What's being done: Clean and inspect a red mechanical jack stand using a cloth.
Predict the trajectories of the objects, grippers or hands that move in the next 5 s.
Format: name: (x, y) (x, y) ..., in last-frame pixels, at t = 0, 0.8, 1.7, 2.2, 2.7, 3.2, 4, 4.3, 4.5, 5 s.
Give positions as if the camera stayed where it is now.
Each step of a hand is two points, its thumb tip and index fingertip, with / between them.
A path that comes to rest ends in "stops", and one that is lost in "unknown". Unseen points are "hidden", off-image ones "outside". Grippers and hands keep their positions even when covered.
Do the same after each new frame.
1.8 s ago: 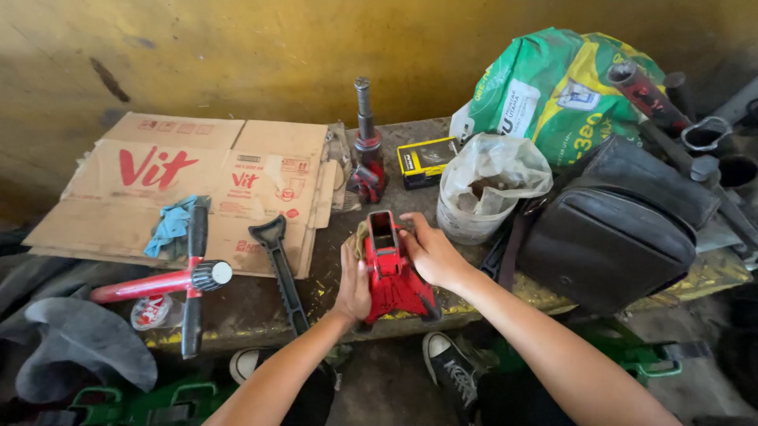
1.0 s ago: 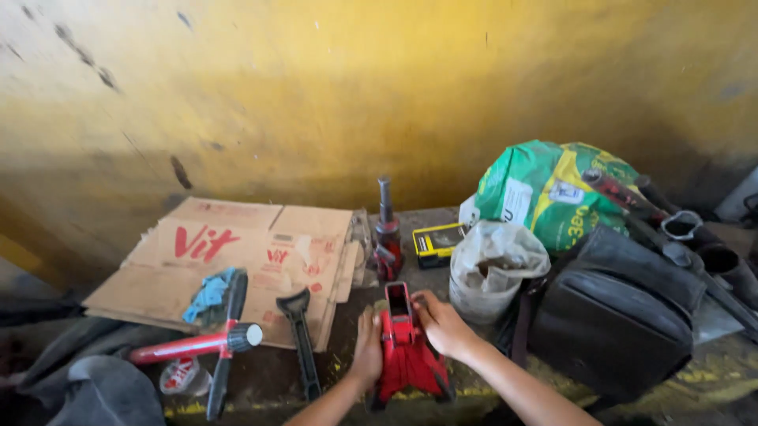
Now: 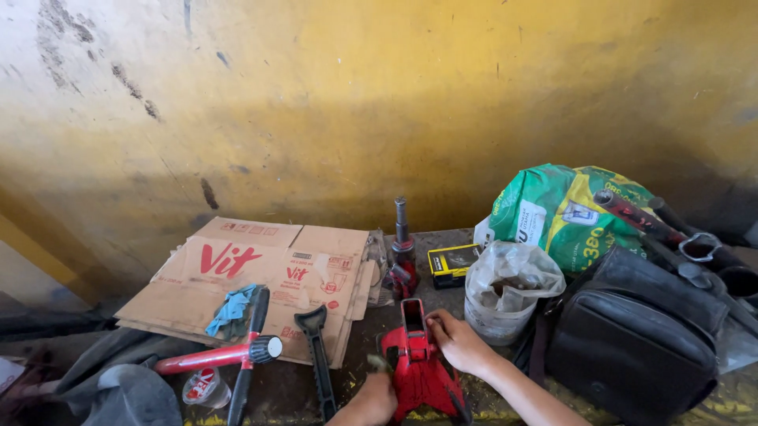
red metal jack stand: (419, 366) (421, 360) (400, 342) (413, 359) (413, 360) (414, 361) (410, 361) stops
olive green cloth: (378, 363) (410, 375) (419, 345) (429, 301) (420, 283) (410, 289) (420, 296) (434, 301) (432, 305) (432, 311)
left hand: (388, 382)/(389, 377) (418, 378)/(401, 375) (405, 355)/(419, 330) (409, 327)/(375, 291) (434, 356)/(401, 293) (431, 356)/(396, 295) (427, 354)/(397, 292) (427, 355)/(398, 295) (426, 357)/(402, 300) (422, 356)/(405, 300)
right hand: (431, 320)/(426, 322) (431, 325)/(428, 324) (436, 374)/(425, 340) (431, 311)/(426, 316) (423, 293)/(427, 286) (411, 286)/(414, 295) (410, 300)/(406, 288) (419, 304)/(418, 299) (420, 313)/(419, 317) (427, 324)/(433, 337)

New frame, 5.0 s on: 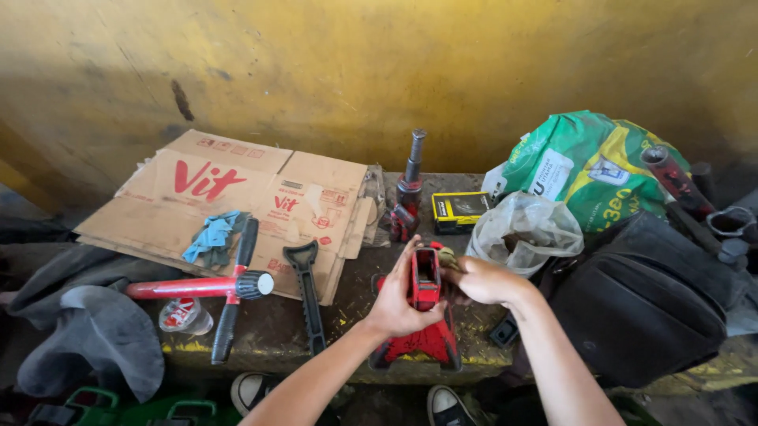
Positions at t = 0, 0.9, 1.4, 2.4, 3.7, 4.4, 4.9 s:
red metal jack stand: (423, 310) (424, 311) (424, 307) (425, 305) (425, 307) (424, 304) (400, 290)
olive green cloth: (447, 258) (440, 253) (451, 286) (462, 297) (453, 287) (495, 252) (539, 215)
left hand: (442, 306)/(427, 247) (441, 305)/(425, 252) (440, 301)/(424, 250) (442, 301)/(426, 251) (447, 309)/(418, 246) (440, 309)/(429, 264) (377, 277)/(379, 259)
right hand: (441, 271)/(444, 285) (436, 260)/(439, 269) (444, 277)/(434, 294) (463, 294)/(446, 283) (448, 287)/(446, 282) (450, 325)/(451, 316) (544, 220)/(540, 210)

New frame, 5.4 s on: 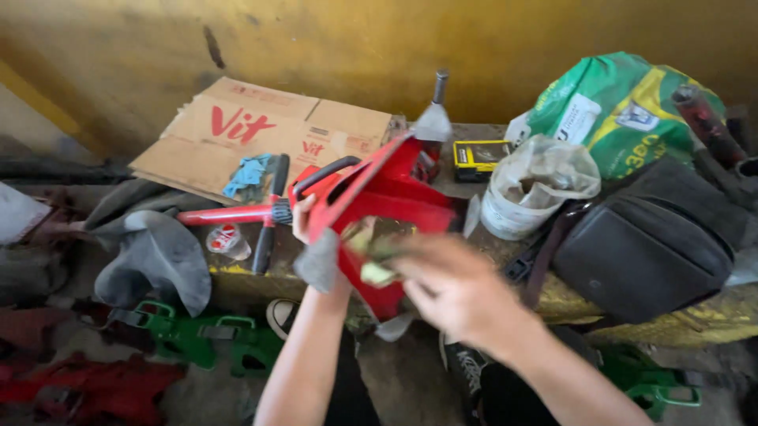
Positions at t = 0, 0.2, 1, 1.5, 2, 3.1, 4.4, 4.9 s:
red metal jack stand: (379, 213) (366, 216) (378, 232) (375, 222) (373, 222) (382, 224) (381, 235) (377, 233)
olive green cloth: (372, 252) (349, 273) (368, 218) hidden hidden hidden (377, 231) (375, 224)
left hand: (307, 198)/(346, 170) (305, 196)/(339, 172) (338, 202)/(361, 186) (325, 203)/(349, 182) (331, 199)/(361, 178) (331, 206)/(353, 191) (340, 207)/(385, 189) (336, 205)/(375, 181)
right hand: (405, 284)/(393, 264) (382, 299)/(359, 287) (351, 239)/(346, 221) (367, 274)/(357, 256) (406, 233)/(402, 220) (357, 248)/(350, 229) (357, 235)/(356, 223) (352, 222)/(347, 217)

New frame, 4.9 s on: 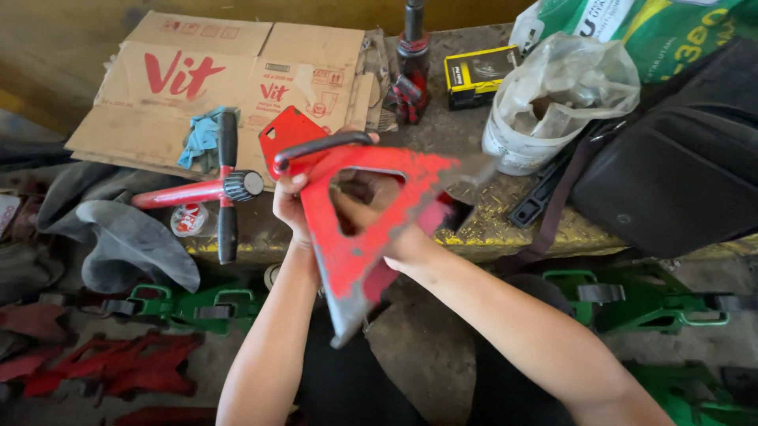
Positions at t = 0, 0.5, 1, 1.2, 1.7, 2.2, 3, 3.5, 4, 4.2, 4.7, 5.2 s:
red metal jack stand: (361, 204) (356, 190) (348, 177) (349, 181) (355, 181) (354, 183) (371, 191) (366, 191) (372, 197) (367, 193) (356, 190) (357, 188)
olive green cloth: (359, 191) (362, 170) (379, 140) (369, 146) (432, 128) hidden hidden hidden hidden hidden (373, 246) (394, 267)
left hand: (297, 178)/(351, 130) (293, 179)/(333, 123) (280, 174)/(316, 124) (283, 177)/(324, 127) (291, 173)/(326, 131) (297, 170)/(330, 135) (322, 169)/(351, 152) (316, 169)/(344, 151) (328, 170)/(354, 153) (319, 166)/(350, 149) (309, 171)/(349, 143) (303, 176)/(339, 145)
right hand: (327, 194)/(321, 185) (391, 163)/(384, 151) (401, 136)/(404, 123) (366, 157)/(377, 132) (414, 123)/(425, 104) (377, 182)/(376, 158) (367, 209)/(355, 187) (369, 199)/(355, 188) (403, 184)/(384, 173) (418, 183)/(401, 166) (384, 206)/(373, 175) (393, 270)/(369, 239)

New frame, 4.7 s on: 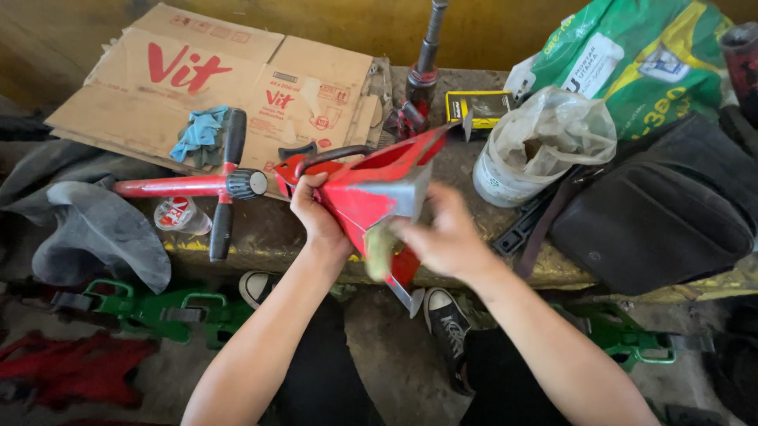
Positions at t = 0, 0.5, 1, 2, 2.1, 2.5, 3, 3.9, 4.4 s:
red metal jack stand: (361, 199) (364, 197) (359, 197) (371, 209) (370, 207) (383, 211) (358, 206) (385, 219) (378, 205)
olive green cloth: (379, 250) (396, 271) hidden hidden hidden hidden (378, 287) (397, 292) (400, 258)
left hand: (321, 177)/(358, 156) (316, 180)/(350, 156) (310, 177)/(341, 153) (327, 177)/(364, 164) (328, 179)/(361, 166) (334, 182)/(361, 162) (304, 191)/(324, 159) (333, 193)/(388, 157) (324, 184)/(373, 145)
right hand: (392, 214)/(385, 185) (394, 274)/(374, 244) (432, 223)/(416, 210) (412, 225)/(400, 213) (403, 229)/(388, 210) (367, 228)/(356, 195) (379, 297)/(361, 266) (368, 252)/(366, 239) (364, 249)/(358, 225)

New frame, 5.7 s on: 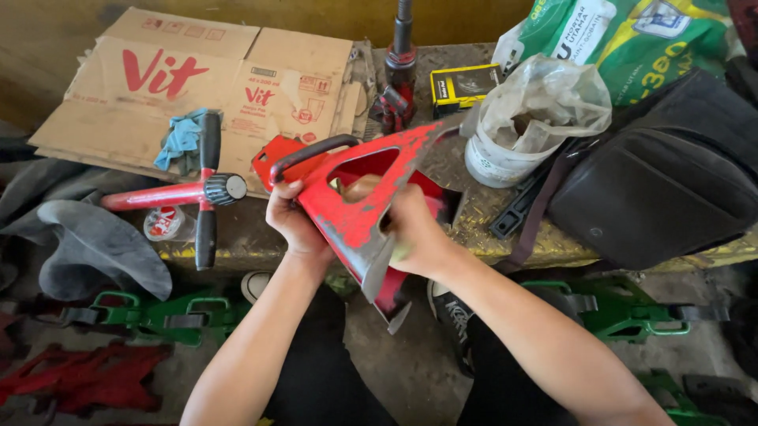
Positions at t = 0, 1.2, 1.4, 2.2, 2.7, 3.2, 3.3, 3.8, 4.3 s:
red metal jack stand: (355, 201) (344, 202) (348, 202) (357, 206) (357, 210) (356, 214) (358, 211) (356, 210) (355, 218)
olive green cloth: (397, 250) (404, 218) (405, 214) (419, 138) (410, 163) (401, 190) (426, 156) (431, 122) (446, 133)
left hand: (294, 183)/(336, 148) (297, 180)/(317, 176) (295, 178)/(314, 173) (297, 177)/(324, 170) (313, 182)/(340, 168) (306, 178)/(323, 176) (307, 177)/(323, 179) (298, 180)/(322, 171) (300, 180)/(319, 176)
right hand: (350, 240)/(348, 201) (370, 203)/(361, 188) (397, 207)/(405, 201) (424, 140)/(439, 115) (356, 208)/(354, 200) (400, 169)/(394, 155) (410, 166)/(416, 155) (424, 145)/(435, 118) (457, 141)/(456, 123)

